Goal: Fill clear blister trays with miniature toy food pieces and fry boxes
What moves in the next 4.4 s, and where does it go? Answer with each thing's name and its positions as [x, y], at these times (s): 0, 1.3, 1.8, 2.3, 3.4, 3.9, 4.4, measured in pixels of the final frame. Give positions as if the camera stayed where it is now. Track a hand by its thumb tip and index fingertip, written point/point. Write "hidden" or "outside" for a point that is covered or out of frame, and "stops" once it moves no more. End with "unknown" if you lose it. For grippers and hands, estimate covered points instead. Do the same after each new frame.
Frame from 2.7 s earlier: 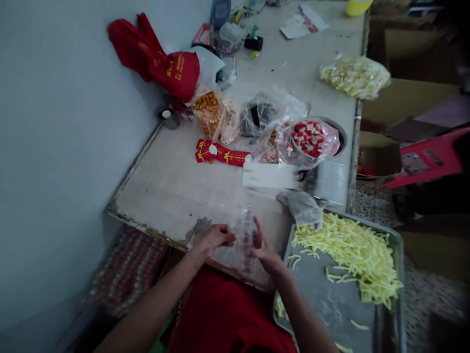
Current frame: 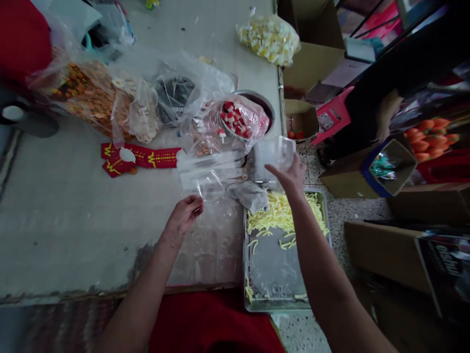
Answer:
grey cloth: [249, 195] [265, 191] [290, 185] [324, 176] outside outside outside
single clear blister tray: [209, 186] [210, 213] [215, 213] [212, 215] hidden hidden hidden
left hand: [206, 202]/[201, 203] [201, 212]/[197, 204] [202, 214]/[200, 207] [184, 232]/[187, 225] outside outside outside

